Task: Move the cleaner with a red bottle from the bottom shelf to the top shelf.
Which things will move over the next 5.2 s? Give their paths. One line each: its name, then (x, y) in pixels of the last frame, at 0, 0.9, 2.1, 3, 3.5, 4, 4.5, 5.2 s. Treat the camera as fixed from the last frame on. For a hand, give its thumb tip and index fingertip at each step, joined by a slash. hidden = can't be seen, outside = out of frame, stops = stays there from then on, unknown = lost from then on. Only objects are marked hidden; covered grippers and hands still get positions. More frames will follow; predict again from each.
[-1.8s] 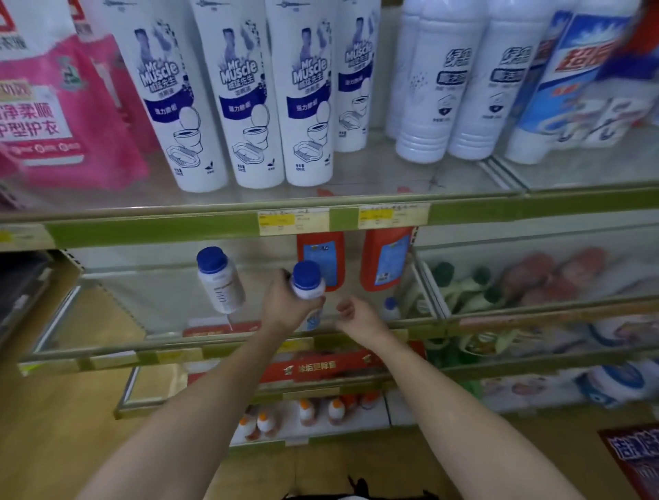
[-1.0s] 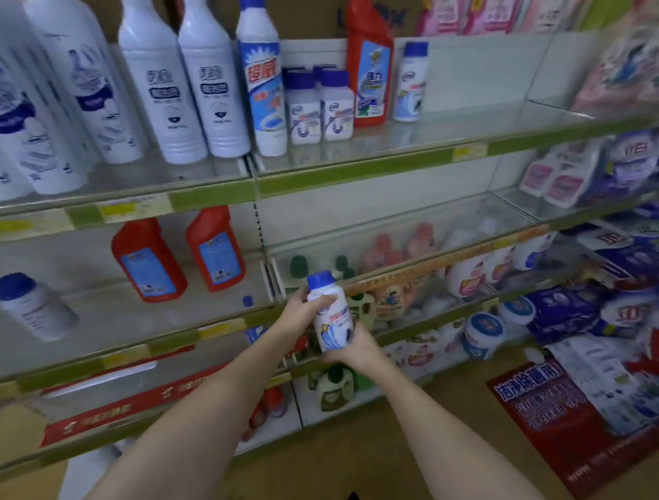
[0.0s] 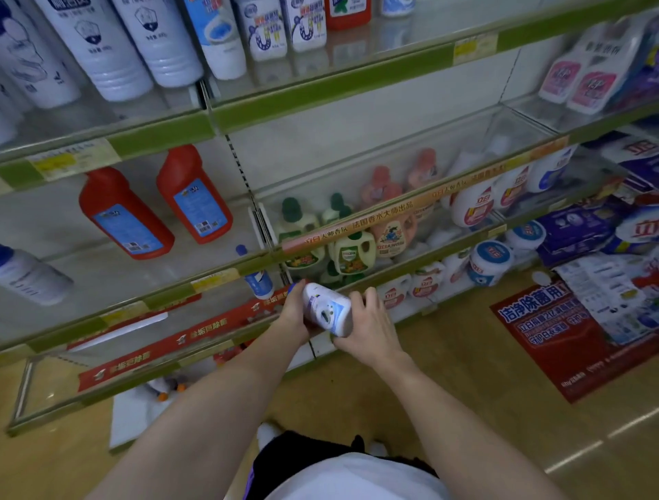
small white bottle with blue cap: (326, 309) (366, 230) outside outside outside outside stops
left hand: (308, 280)/(327, 297) (378, 199)/(361, 198) outside outside outside (357, 22)/(348, 49) (226, 300)/(221, 315) (104, 300)/(103, 303)
right hand: (333, 338)/(350, 301) (348, 268)/(388, 251) (393, 29)/(421, 23) (403, 24)/(426, 2) (413, 21)/outside (380, 89)/(387, 81) (267, 290)/(271, 288) (148, 288)/(146, 283)

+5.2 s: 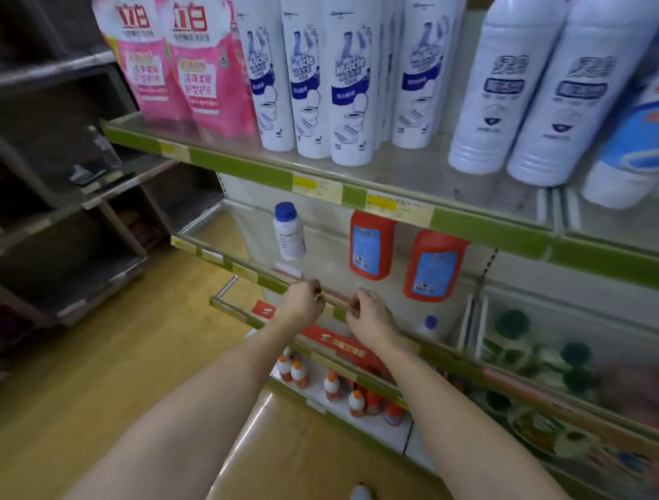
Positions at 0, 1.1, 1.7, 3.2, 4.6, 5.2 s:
small white bottle with blue cap: (289, 232) (288, 229) (343, 269) (435, 361) (580, 371) outside
left hand: (318, 296)/(316, 295) (293, 239)/(291, 215) (352, 263)/(349, 246) (460, 323)/(440, 313) outside/(632, 308) unknown
right hand: (350, 313)/(352, 308) (289, 274)/(307, 257) (323, 300)/(360, 291) (410, 386)/(418, 379) (484, 366)/(571, 398) outside

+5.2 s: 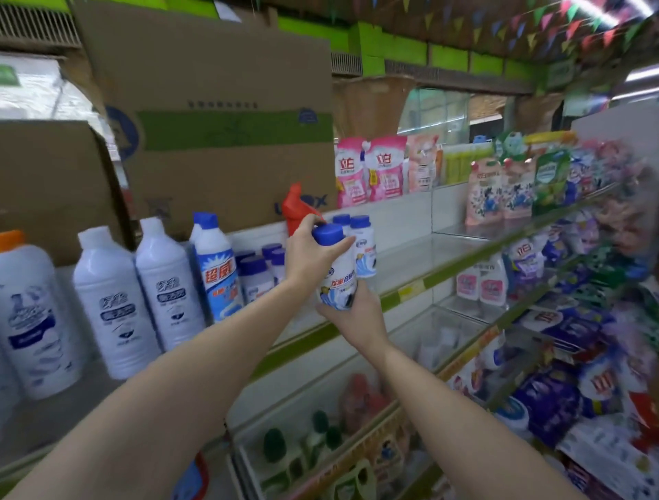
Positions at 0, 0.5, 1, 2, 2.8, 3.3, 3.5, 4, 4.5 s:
small white bottle with blue cap: (336, 268) (375, 251) (385, 251) (380, 254) (380, 254) (380, 254) (380, 254) hidden hidden
red angled-neck cleaner bottle: (192, 480) (192, 480) (192, 480) (192, 480) (192, 480) (192, 480) (192, 480) (174, 472) (174, 477)
left hand: (354, 237)/(329, 228) (392, 233)/(371, 221) (393, 227)/(374, 218) (372, 263)/(367, 257) (280, 474)/(278, 484) outside outside (160, 487)/(134, 476) (171, 462)/(151, 450)
right hand: (316, 306)/(340, 290) (364, 280)/(384, 272) (373, 276)/(393, 271) (386, 290)/(396, 282) (331, 458)/(332, 457) outside (215, 494)/(212, 488) (198, 468)/(197, 459) (191, 467)/(184, 455)

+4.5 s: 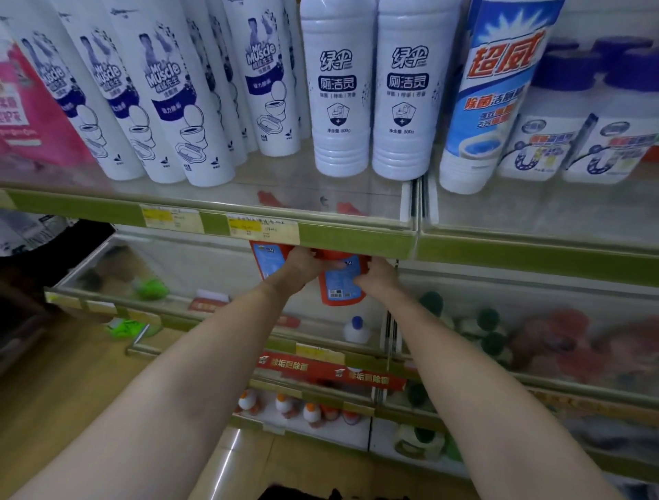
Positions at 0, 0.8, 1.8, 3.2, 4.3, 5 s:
red angled-neck cleaner bottle: (341, 276) (345, 298) (285, 490) outside outside outside
left hand: (341, 268)/(331, 247) (348, 299)/(333, 271) (299, 440)/(304, 439) outside outside (207, 448)/(212, 438)
right hand: (355, 280)/(354, 266) (343, 323)/(359, 289) (286, 497)/(313, 476) outside outside outside

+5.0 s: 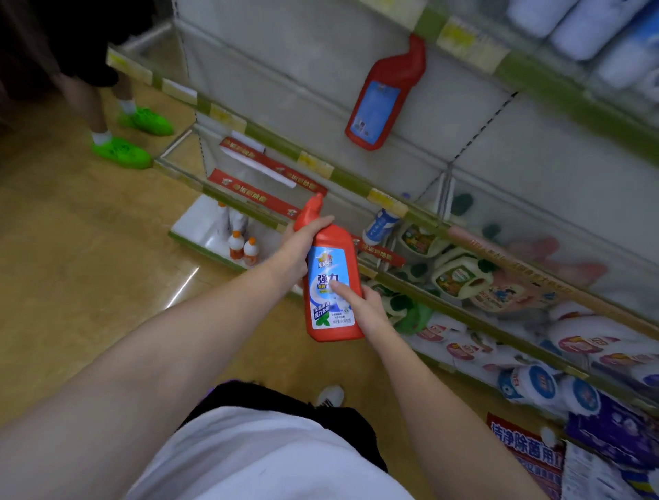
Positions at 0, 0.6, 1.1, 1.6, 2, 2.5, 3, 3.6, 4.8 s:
red angled-neck cleaner bottle: (332, 276) (454, 128) outside outside outside outside outside outside outside
left hand: (337, 220)/(321, 224) (535, 21)/(491, 22) outside outside outside outside outside outside (385, 133)/(381, 137)
right hand: (329, 286)/(335, 288) (455, 142)/(449, 152) outside outside outside outside outside outside (436, 151)/(433, 150)

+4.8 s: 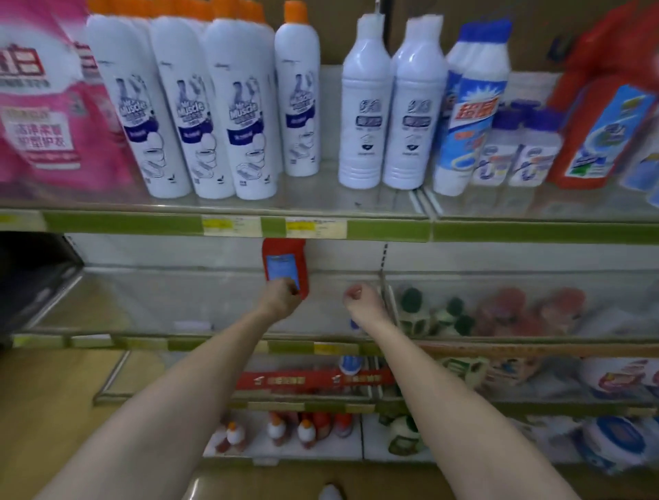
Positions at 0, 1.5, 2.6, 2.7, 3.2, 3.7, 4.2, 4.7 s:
red angled-neck cleaner bottle: (285, 267) (306, 309) outside outside outside outside outside outside
left hand: (295, 298)/(294, 302) (303, 316)/(289, 299) outside outside outside outside/(435, 488) (479, 459)/(436, 467) (453, 436)/(406, 451)
right hand: (347, 295)/(345, 293) (312, 334)/(322, 317) outside outside outside outside outside outside

